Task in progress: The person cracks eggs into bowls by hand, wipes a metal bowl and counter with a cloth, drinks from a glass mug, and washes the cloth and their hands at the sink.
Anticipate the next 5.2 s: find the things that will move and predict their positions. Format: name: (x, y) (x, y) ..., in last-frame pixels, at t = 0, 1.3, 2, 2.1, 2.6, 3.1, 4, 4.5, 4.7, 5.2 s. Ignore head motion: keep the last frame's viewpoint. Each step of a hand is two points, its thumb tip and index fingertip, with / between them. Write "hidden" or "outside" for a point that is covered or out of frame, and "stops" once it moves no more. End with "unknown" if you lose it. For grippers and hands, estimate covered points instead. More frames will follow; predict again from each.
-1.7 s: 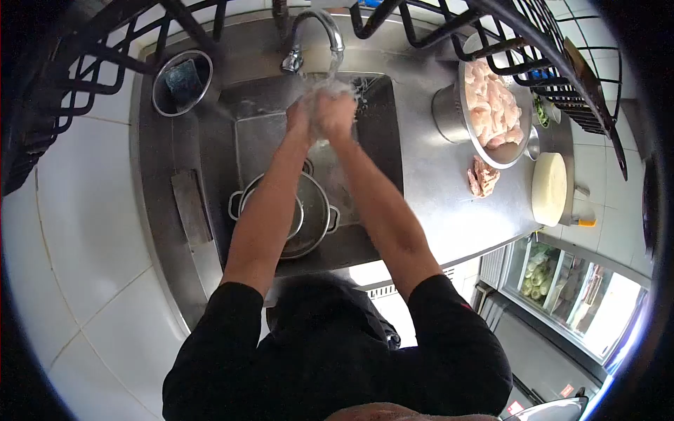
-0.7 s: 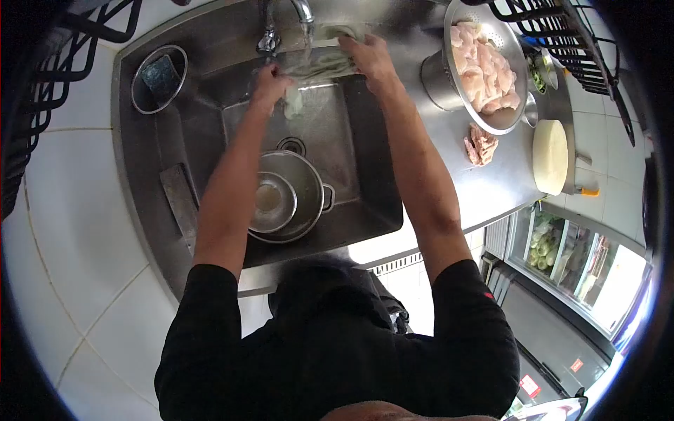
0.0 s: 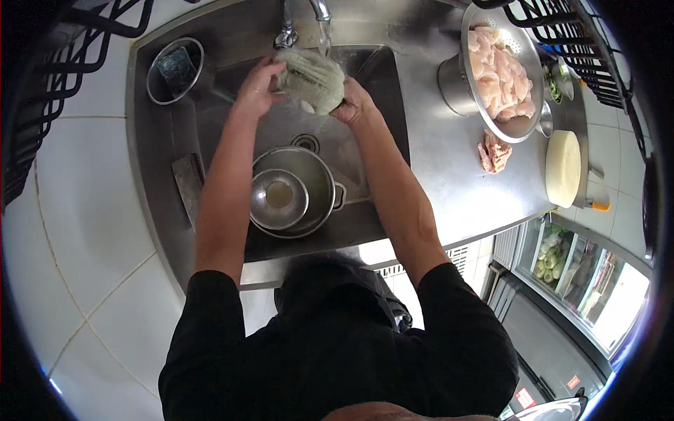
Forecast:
pale green cloth: (311, 80) (332, 59) (339, 99) (340, 94) (335, 66) (326, 76) (331, 62) (333, 61) (353, 69) (357, 100)
left hand: (290, 64)/(296, 63) (299, 38)/(271, 33) (347, 75)/(341, 66) (346, 78)/(339, 65) (324, 42)/(310, 47) (270, 31)/(289, 42) (351, 92)/(346, 74) (294, 33)/(280, 38) (304, 43)/(307, 52) (371, 74)/(362, 65)
right hand: (326, 71)/(311, 67) (343, 47)/(329, 36) (330, 104)/(326, 105) (326, 109)/(326, 111) (338, 92)/(360, 74) (341, 80)/(340, 68) (337, 47)/(318, 49) (345, 44)/(331, 41) (365, 56)/(345, 49) (342, 108)/(341, 106)

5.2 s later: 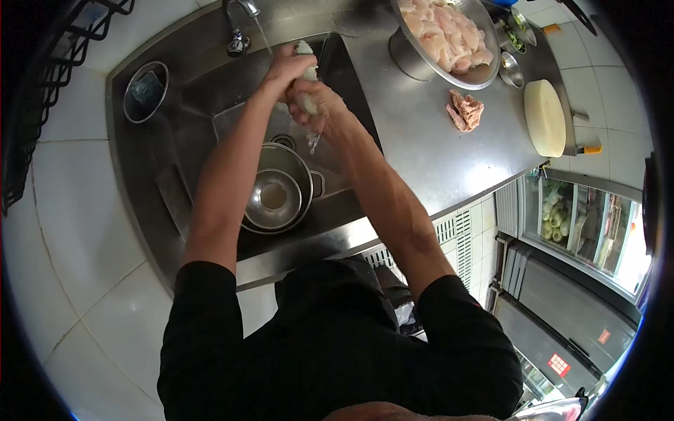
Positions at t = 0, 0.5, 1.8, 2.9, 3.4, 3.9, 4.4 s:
pale green cloth: (306, 80) (318, 66) (354, 203) (313, 180) (291, 283) (295, 324) (280, 338)
pink rag: (464, 111) (464, 111) (464, 111) (464, 111) (515, 123) (523, 117) (515, 169)
left hand: (316, 55)/(308, 51) (283, 30)/(297, 44) (313, 181)/(407, 104) (308, 141)/(305, 133) (255, 274)/(250, 268) (267, 326)/(258, 319) (250, 343)/(246, 336)
right hand: (290, 88)/(290, 87) (308, 75)/(313, 80) (373, 180)/(342, 201) (445, 146)/(445, 138) (545, 126)/(541, 117) (522, 109)/(523, 109) (511, 174)/(518, 165)

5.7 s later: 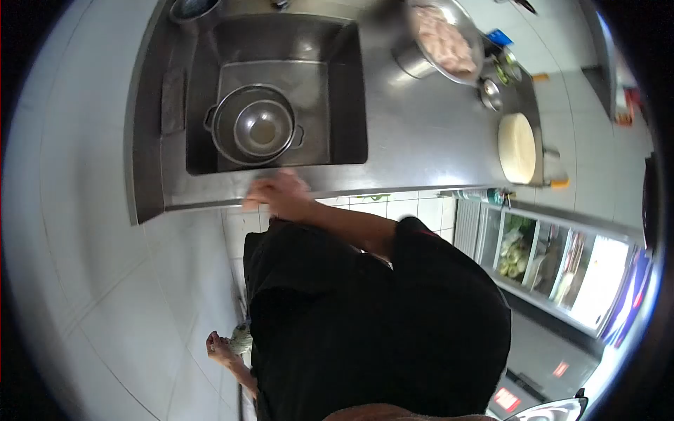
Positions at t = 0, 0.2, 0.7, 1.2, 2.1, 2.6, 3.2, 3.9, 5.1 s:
pale green cloth: (241, 339) (220, 334) (230, 332) (247, 347) (316, 369) (329, 363) (392, 348) (471, 346) (476, 393)
pink rag: (270, 191) (388, 183) (373, 49) (334, 16) (397, 58) (397, 58) hidden hidden hidden
left hand: (214, 332)/(216, 332) (191, 323)/(192, 322) (196, 320)/(198, 320) (211, 339)/(213, 341) (288, 379)/(290, 381) (309, 377)/(310, 377) (384, 371)/(384, 363) (485, 354)/(475, 358) (477, 390)/(476, 389)
right hand: (261, 203)/(256, 200) (395, 181)/(392, 181) (364, 50)/(371, 46) (333, 24)/(335, 23) (279, 6)/(282, 10) (273, 10)/(270, 13) (214, 40)/(218, 36) (461, 339)/(462, 350) (478, 399)/(474, 399)

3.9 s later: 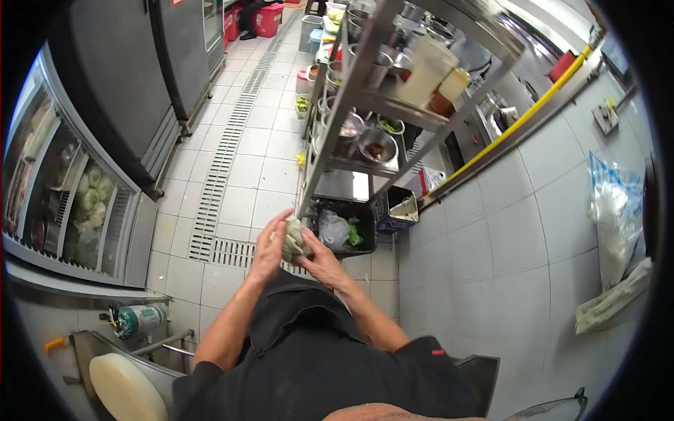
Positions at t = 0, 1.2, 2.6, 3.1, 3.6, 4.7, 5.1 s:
pale green cloth: (293, 240) (228, 41) (288, 16) (293, 25) (298, 20) (298, 15) (253, 32)
yellow-handled knife: hidden (336, 41) (336, 41) (336, 41) (323, 30) (313, 15) (331, 14)
left hand: (283, 222)/(291, 212) (224, 46)/(223, 48) (284, 13)/(282, 16) (293, 22)/(294, 27) (303, 18)/(305, 23) (297, 12)/(300, 14) (255, 28)/(254, 32)
right hand: (300, 253)/(299, 229) (233, 32)/(235, 35) (300, 14)/(301, 17) (315, 16)/(319, 18) (315, 32)/(320, 36) (309, 31)/(311, 35) (334, 35)/(334, 41)

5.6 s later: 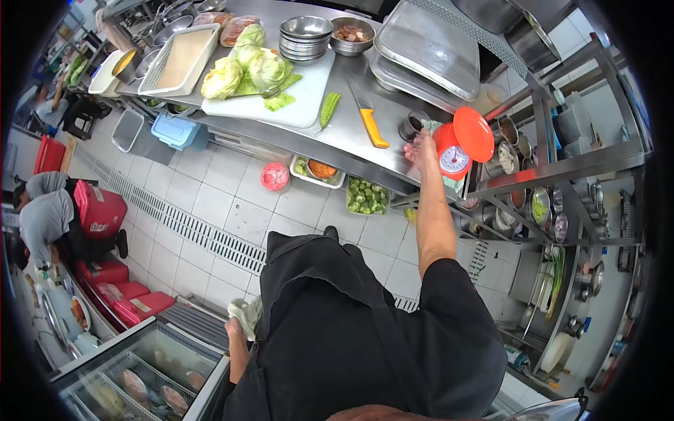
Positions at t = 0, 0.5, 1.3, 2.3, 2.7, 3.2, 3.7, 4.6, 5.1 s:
pale green cloth: (246, 315) (249, 304) (245, 279) (246, 283) (245, 286) (247, 289) (248, 295) (249, 288) (251, 288)
glass mug: (414, 126) (415, 151) (439, 352) outside outside outside outside outside (466, 361)
left hand: (236, 314)/(241, 314) (239, 301)/(243, 302) (239, 274)/(239, 277) (244, 278)/(244, 279) (244, 281)/(244, 282) (244, 286)/(245, 286) stops
right hand: (424, 128)/(414, 140) (443, 151)/(435, 179) outside/(493, 354) unknown

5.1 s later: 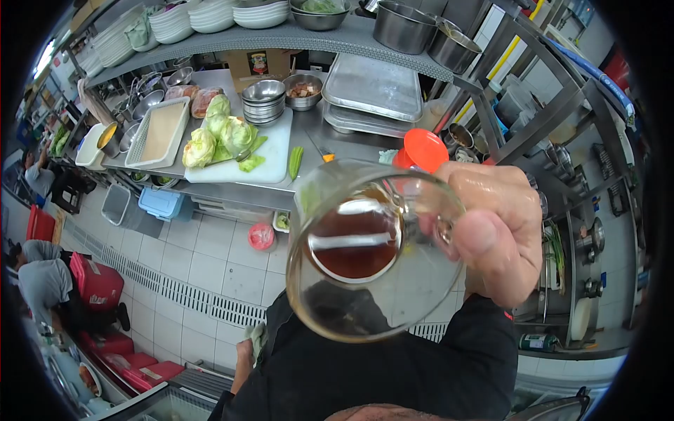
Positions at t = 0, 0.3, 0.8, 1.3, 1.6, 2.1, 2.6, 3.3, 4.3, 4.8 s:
glass mug: (371, 250) (376, 212) (380, 255) (385, 307) (386, 318) (375, 325) (329, 279) (332, 204) (375, 313) (384, 364)
right hand: (464, 229)/(461, 245) (437, 191)/(444, 222) (471, 258)/(463, 248) (488, 409)/(483, 287) outside/(513, 311) outside/(502, 316) (464, 273)/(458, 254) (408, 201)/(440, 220) (479, 420)/(501, 301) outside/(539, 335)

